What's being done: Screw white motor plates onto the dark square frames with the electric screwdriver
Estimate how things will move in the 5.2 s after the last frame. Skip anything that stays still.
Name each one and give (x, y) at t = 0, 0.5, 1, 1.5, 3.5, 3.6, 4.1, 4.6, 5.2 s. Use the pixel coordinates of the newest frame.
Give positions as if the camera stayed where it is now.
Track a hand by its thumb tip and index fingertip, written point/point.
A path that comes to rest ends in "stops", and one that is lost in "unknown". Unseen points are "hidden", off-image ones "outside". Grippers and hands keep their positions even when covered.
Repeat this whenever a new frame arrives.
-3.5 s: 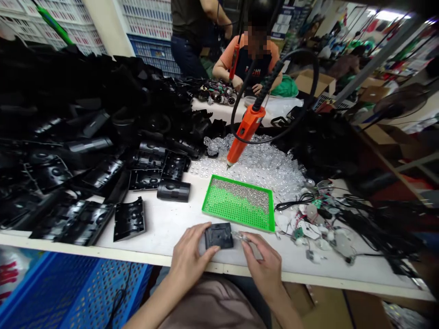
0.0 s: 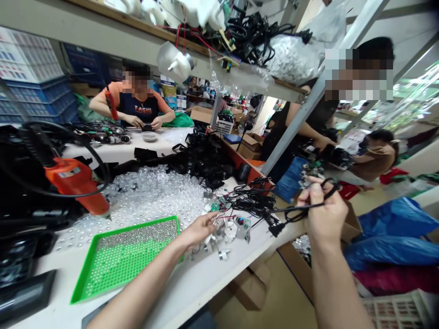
white motor plate with power cord: (274, 219) (265, 243) outside outside outside outside outside outside outside
left hand: (217, 228)/(221, 215) (212, 252)/(218, 244) (211, 234)/(212, 233) outside unknown
right hand: (316, 184)/(309, 180) (307, 202)/(296, 197) (370, 275)/(336, 255) (291, 193)/(269, 184) outside outside outside outside outside

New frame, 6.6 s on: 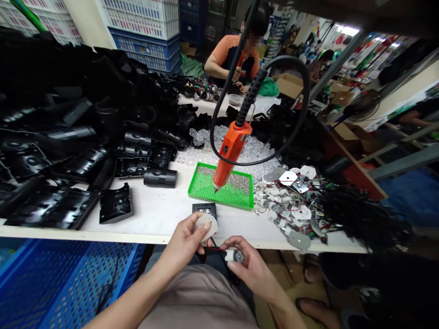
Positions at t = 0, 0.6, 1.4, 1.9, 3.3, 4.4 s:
dark square frame: (204, 210) (204, 210) (204, 210) (204, 210) (204, 210) (197, 218)
white motor plate with power cord: (206, 227) (210, 238) (209, 241) (205, 240) (209, 210) (203, 217)
left hand: (215, 221)/(211, 223) (214, 238)/(217, 228) (211, 253)/(217, 219) (207, 248)/(208, 219) (203, 235)/(210, 222) (200, 228)/(199, 204)
right hand: (229, 260)/(225, 247) (241, 244)/(235, 236) (230, 248)/(212, 249) (221, 244)/(201, 242) (211, 218)/(210, 204) (207, 218)/(202, 210)

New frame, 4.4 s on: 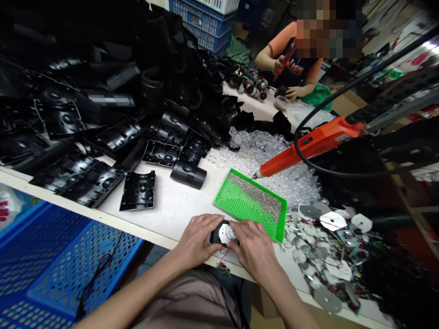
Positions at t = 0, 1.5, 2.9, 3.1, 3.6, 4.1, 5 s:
dark square frame: (219, 233) (221, 229) (229, 229) stops
orange electric screwdriver: (311, 147) (311, 147) (311, 147) (311, 147) (323, 171) (340, 219) (274, 182)
left hand: (219, 244)/(225, 218) (230, 255)/(234, 251) (222, 232)/(233, 213) (230, 235)/(237, 217) (227, 230)/(229, 221) (228, 229)/(232, 221) (226, 228)/(228, 221)
right hand: (231, 237)/(228, 226) (233, 232)/(225, 223) (261, 251)/(253, 247) (278, 230)/(292, 212) (282, 190)/(293, 181) (294, 205)/(329, 190) (260, 183)/(248, 172)

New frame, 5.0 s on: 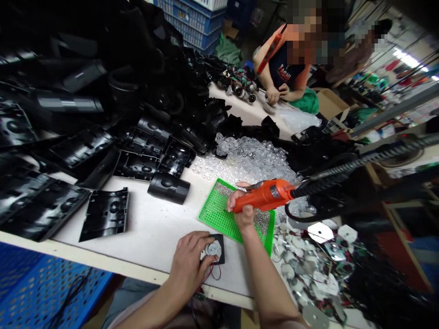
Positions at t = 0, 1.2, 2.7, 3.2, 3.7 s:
orange electric screwdriver: (262, 196) (287, 260) (344, 305) (286, 253) (277, 271)
left hand: (211, 250)/(213, 242) (212, 251)/(213, 241) (213, 262)/(218, 255) (213, 254)/(215, 240) (213, 253)/(215, 243)
right hand: (246, 205)/(233, 188) (261, 272)/(243, 221) outside/(269, 242) (267, 270)/(241, 221) (249, 263)/(230, 236)

